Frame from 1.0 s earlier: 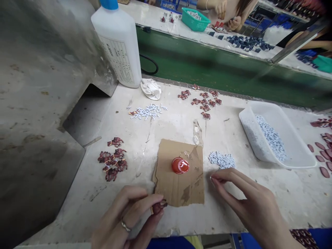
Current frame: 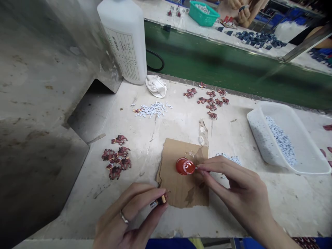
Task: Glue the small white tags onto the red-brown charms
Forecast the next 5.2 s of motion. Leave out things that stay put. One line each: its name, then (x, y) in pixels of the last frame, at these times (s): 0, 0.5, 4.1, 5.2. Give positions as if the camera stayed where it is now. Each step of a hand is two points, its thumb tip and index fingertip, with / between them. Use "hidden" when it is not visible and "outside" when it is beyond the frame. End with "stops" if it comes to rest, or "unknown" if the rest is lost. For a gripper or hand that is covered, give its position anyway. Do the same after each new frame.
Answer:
red-brown charm: (160, 201) (176, 204) (192, 100) (192, 100)
red-brown charm: hidden hidden (147, 209) (163, 207)
small white tag: (196, 168) (187, 203) hidden hidden
left hand: (158, 202)/(163, 196) (177, 210)/(181, 202) (158, 205)/(145, 199) (168, 207)/(164, 199)
right hand: (203, 169)/(197, 173) (189, 214)/(188, 215) (218, 173)/(208, 174) (210, 174)/(205, 178)

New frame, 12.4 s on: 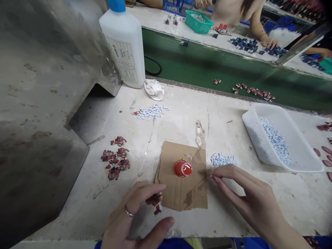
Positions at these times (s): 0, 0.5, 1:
red-brown charm: (156, 202) (161, 216) hidden
small white tag: (211, 176) (193, 170) (192, 171)
left hand: (161, 208)/(162, 191) (166, 216)/(171, 207) unknown
right hand: (218, 177)/(211, 180) (199, 171)/(194, 176) (202, 172)/(194, 176)

